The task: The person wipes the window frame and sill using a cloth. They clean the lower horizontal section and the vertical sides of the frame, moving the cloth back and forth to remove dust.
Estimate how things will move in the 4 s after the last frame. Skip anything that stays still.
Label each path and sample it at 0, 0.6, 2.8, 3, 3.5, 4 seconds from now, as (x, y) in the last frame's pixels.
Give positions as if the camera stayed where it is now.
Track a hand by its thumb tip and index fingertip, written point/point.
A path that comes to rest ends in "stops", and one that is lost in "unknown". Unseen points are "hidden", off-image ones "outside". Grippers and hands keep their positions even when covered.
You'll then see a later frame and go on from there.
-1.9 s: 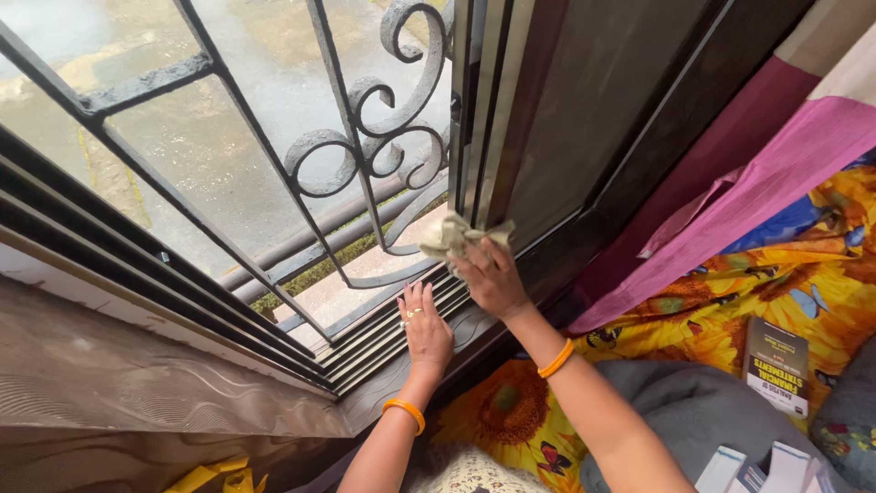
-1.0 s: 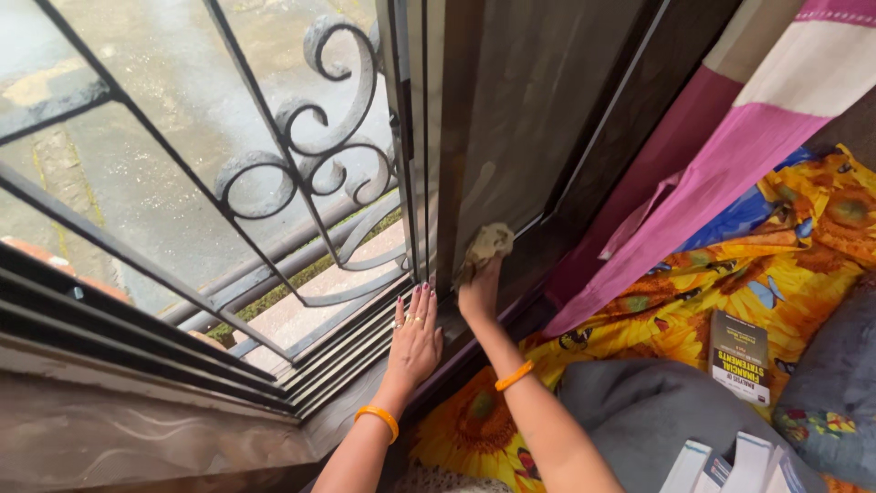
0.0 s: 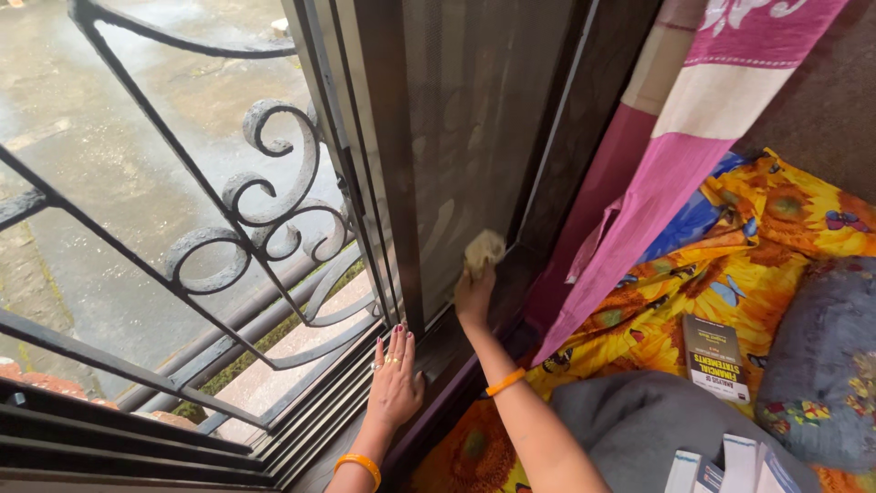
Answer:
beige cleaning cloth: (482, 253) outside hidden outside (527, 153) hidden
left hand: (419, 375)/(406, 334) (418, 374)/(403, 331) (394, 76)/(341, 4) (394, 81)/(344, 12) (394, 82)/(342, 18) (377, 102)/(345, 20)
right hand: (468, 264)/(489, 251) outside unknown

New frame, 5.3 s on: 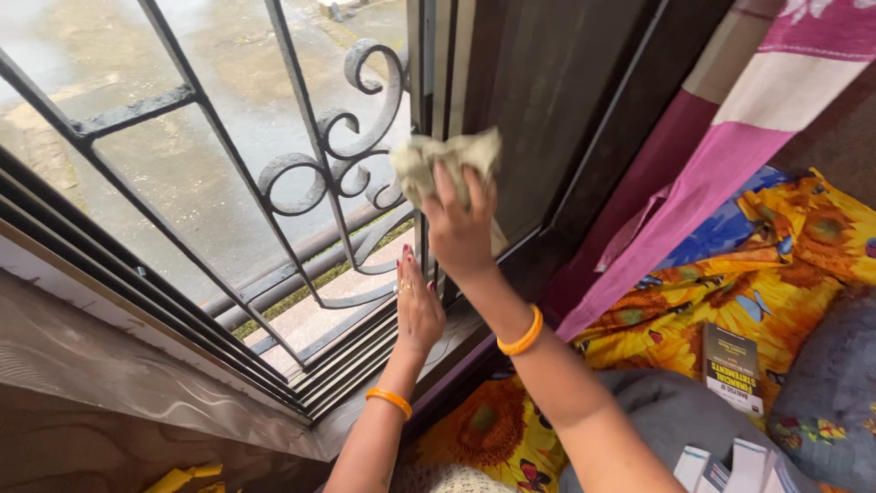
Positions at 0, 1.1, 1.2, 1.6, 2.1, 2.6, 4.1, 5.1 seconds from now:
beige cleaning cloth: (443, 162) (532, 82) (525, 98) (480, 284) (532, 204) (562, 187) (550, 231) (530, 262)
left hand: (428, 284)/(407, 253) (470, 312)/(449, 282) (466, 312)/(449, 283) (460, 313)/(447, 284) (458, 314)/(449, 284) (460, 314)/(449, 284) (462, 316)/(450, 286) (452, 319)/(450, 285)
right hand: (430, 201)/(425, 186) (528, 140)/(534, 95) (512, 147)/(513, 107) (493, 298)/(481, 277) (523, 234)/(529, 204) (555, 216)/(561, 190) (538, 249)/(555, 223) (526, 266)/(534, 247)

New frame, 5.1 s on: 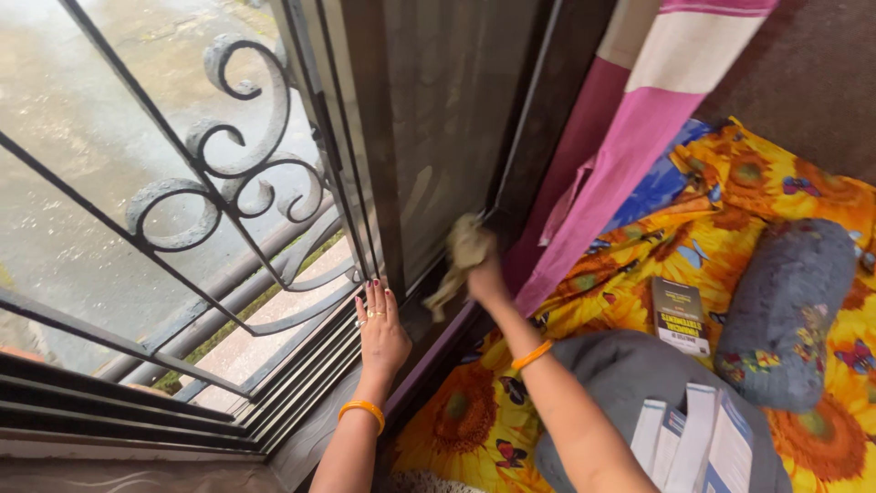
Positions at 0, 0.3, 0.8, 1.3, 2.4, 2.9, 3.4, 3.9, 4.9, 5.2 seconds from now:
beige cleaning cloth: (464, 251) (486, 216) (468, 242) (442, 282) (419, 306) (476, 239) (498, 219) (444, 274) (488, 225) (477, 237)
left hand: (394, 322)/(385, 289) (394, 322)/(384, 291) (396, 320)/(385, 289) (398, 324)/(387, 289) (390, 323)/(387, 288) (391, 332)/(389, 291) (389, 332)/(387, 295) (390, 326)/(388, 287) (397, 367)/(380, 327) (398, 365)/(380, 325)
right hand: (461, 255)/(466, 234) (490, 226)/(496, 196) (457, 264)/(473, 235) (451, 304)/(442, 282) (404, 329)/(411, 309) (463, 257)/(469, 242) (480, 230)/(490, 217) (418, 306)/(432, 287) (476, 239)/(483, 225) (459, 256)/(469, 240)

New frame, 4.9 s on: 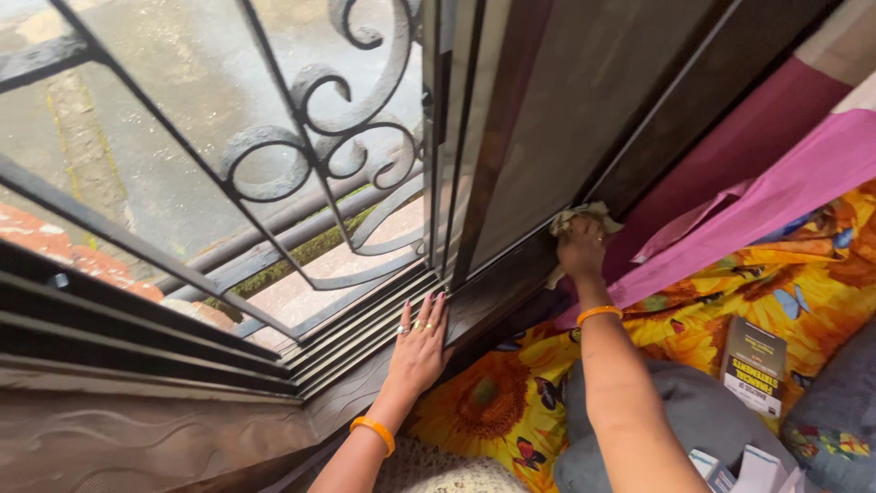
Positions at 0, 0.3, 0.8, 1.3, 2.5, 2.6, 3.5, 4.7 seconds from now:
beige cleaning cloth: (578, 222) (562, 231) (480, 292) (493, 280) (574, 225) (553, 234) (339, 375) (331, 383)
left hand: (451, 349)/(443, 304) (453, 347)/(445, 303) (456, 342)/(440, 298) (459, 350)/(449, 304) (451, 348)/(452, 311) (451, 348)/(449, 311) (429, 410)/(409, 379) (354, 455)/(339, 433)
right hand: (559, 233)/(572, 220) (536, 247)/(553, 232) (446, 319)/(456, 300) (474, 303)/(485, 287) (549, 236)/(565, 220) (529, 249)/(544, 232) (337, 413)/(337, 382) (330, 430)/(319, 412)

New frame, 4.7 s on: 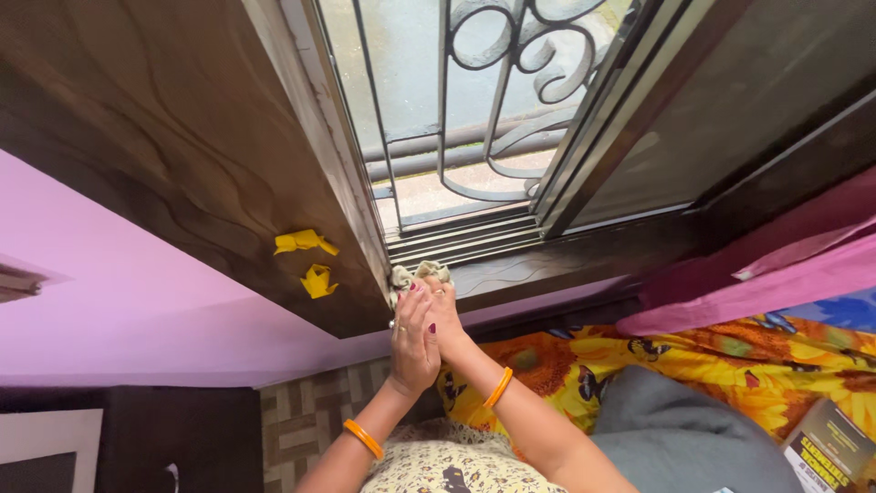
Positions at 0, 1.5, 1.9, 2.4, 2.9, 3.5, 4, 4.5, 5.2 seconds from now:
beige cleaning cloth: (419, 275) (503, 222) (409, 238) (480, 223) (440, 245) (417, 241) (505, 223) (408, 245) (403, 220)
right hand: (404, 312)/(401, 294) (476, 236)/(486, 216) (411, 264)/(401, 246) (453, 242)/(465, 221) (462, 233)/(453, 224) (402, 267)/(407, 240) (488, 230)/(503, 212) (405, 267)/(398, 248) (415, 260)/(401, 232)

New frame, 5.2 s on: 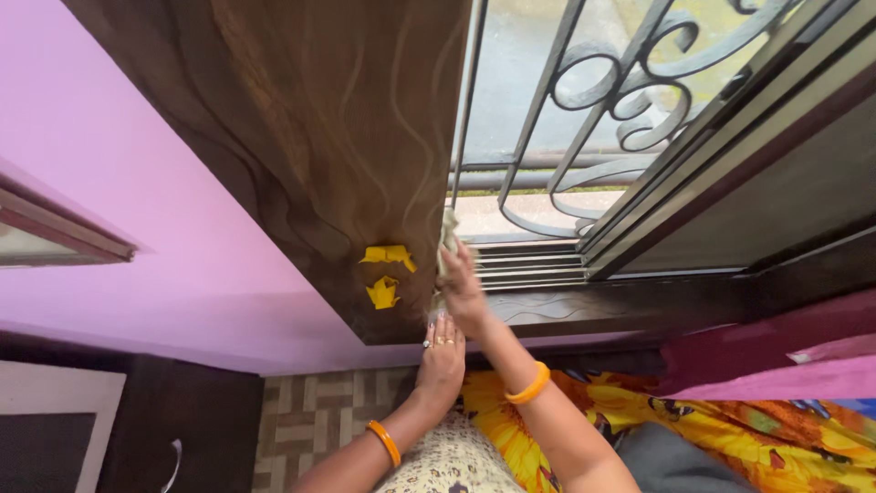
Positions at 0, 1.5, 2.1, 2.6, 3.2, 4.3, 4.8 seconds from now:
beige cleaning cloth: (449, 244) (530, 297) (435, 343) (519, 261) (548, 272) (484, 260) (526, 223)
left hand: (454, 357)/(455, 327) (452, 381)/(460, 370) (462, 380)/(471, 373) (465, 373)/(474, 353) (492, 342)/(485, 301) (492, 308)/(458, 266) (493, 309)/(457, 268)
right hand: (454, 285)/(447, 255) (520, 319)/(526, 294) (458, 348)/(448, 340) (491, 276)/(506, 249) (549, 294)/(537, 282) (487, 277)/(474, 258) (515, 257)/(521, 232)

